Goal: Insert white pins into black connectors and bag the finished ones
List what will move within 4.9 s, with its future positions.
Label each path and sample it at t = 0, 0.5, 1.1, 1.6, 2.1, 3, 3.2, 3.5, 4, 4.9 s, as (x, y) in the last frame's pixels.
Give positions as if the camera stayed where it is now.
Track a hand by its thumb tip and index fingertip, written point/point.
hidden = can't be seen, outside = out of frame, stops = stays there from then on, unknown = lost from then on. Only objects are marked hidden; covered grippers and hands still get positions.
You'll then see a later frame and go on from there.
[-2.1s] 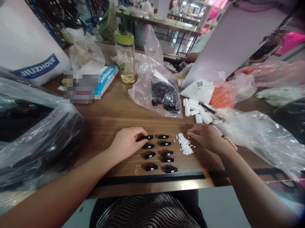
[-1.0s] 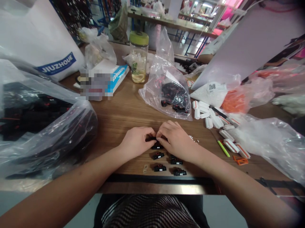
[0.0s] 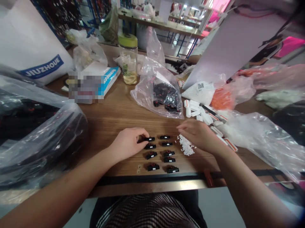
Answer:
black connector: hidden hidden (157, 101) (160, 120) (161, 127) (162, 128) (161, 128) (161, 128) (160, 128) (162, 129)
left hand: (145, 142)/(146, 139) (154, 111)/(157, 114) (153, 102)/(158, 104) (161, 121)/(162, 121) (160, 128)/(163, 126) (160, 131)/(160, 129) stops
right hand: (179, 130)/(174, 131) (186, 132)/(184, 135) (186, 132)/(184, 134) (190, 132)/(186, 135) (194, 137)/(189, 139) (170, 127)/(170, 130) (166, 127)/(166, 129) (167, 126)/(166, 130) (166, 127)/(165, 132) (174, 128)/(168, 128)

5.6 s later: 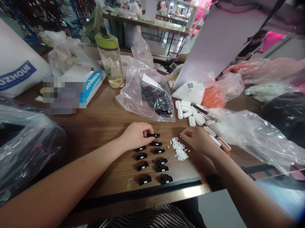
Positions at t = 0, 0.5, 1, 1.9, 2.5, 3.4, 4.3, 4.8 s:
black connector: hidden hidden hidden hidden hidden (163, 106) (148, 109) (143, 130)
left hand: (152, 138)/(150, 136) (152, 138)/(150, 136) (151, 138)/(150, 136) (151, 138)/(150, 137) (150, 139)/(151, 136) (160, 106)/(162, 104) (149, 115)/(151, 108) (141, 130)/(142, 127)
right hand: (182, 134)/(182, 139) (180, 136)/(179, 139) (167, 133)/(166, 137) (157, 136)/(155, 140) (183, 135)/(182, 138) (188, 136)/(184, 136) (188, 142)/(185, 144) (189, 141)/(190, 145)

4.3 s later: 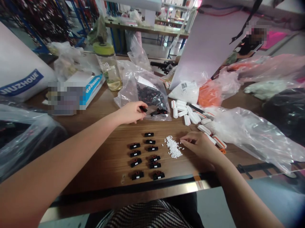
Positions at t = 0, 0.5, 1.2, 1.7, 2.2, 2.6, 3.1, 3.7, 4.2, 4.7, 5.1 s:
black connector: (143, 109) (138, 128) (134, 135) (135, 137) (133, 137) (132, 137) (134, 136) (135, 137) (135, 137) (134, 137) (131, 138)
left hand: (144, 115)/(146, 108) (136, 129)/(138, 126) (132, 136)/(136, 132) (132, 138)/(135, 136) (132, 139)/(133, 138) (132, 139)/(133, 138) (132, 139)/(134, 137) (133, 139)/(133, 138) (133, 139)/(133, 138) (130, 140)/(133, 139) (130, 140)/(131, 139)
right hand: (182, 140)/(180, 142) (184, 139)/(185, 144) (186, 140)/(186, 144) (157, 132)/(156, 135) (137, 134)/(139, 136) (136, 134)/(137, 138) (142, 134)/(140, 137) (180, 143)/(180, 148) (181, 140)/(181, 142) (150, 134)/(151, 137) (134, 135)/(135, 137)

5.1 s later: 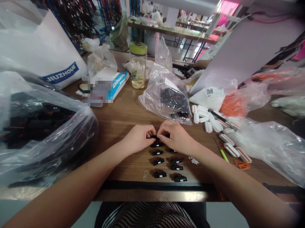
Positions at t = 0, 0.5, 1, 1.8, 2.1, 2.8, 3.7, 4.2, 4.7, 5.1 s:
green-handled pick tool: (223, 154) (223, 154) (223, 154) (219, 159) (211, 153) (183, 133) (181, 134) (177, 138) stops
right hand: (158, 135)/(158, 137) (157, 135)/(159, 140) (160, 139)/(160, 142) (226, 157)/(215, 153) unknown

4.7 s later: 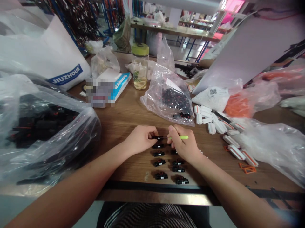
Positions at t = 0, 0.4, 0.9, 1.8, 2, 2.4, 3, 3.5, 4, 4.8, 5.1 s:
green-handled pick tool: (180, 137) (178, 138) (193, 143) (186, 145) (186, 145) (181, 149) (183, 146) (192, 147) (187, 152) (184, 157) (188, 154)
left hand: (153, 140)/(156, 139) (154, 139)/(155, 138) (154, 138)/(155, 135) (156, 149)/(158, 147) (156, 148)/(158, 147) (155, 148)/(158, 147) (155, 148)/(158, 147) (156, 145)/(159, 141) (156, 156)/(159, 153) stops
right hand: (169, 127)/(169, 139) (166, 128)/(169, 140) (176, 131)/(177, 144) (171, 135)/(173, 148) (172, 135)/(173, 149) (168, 138)/(172, 150) (169, 136)/(171, 149) (176, 135)/(176, 150) (171, 143)/(175, 157) (169, 145)/(174, 159) (171, 144)/(175, 158)

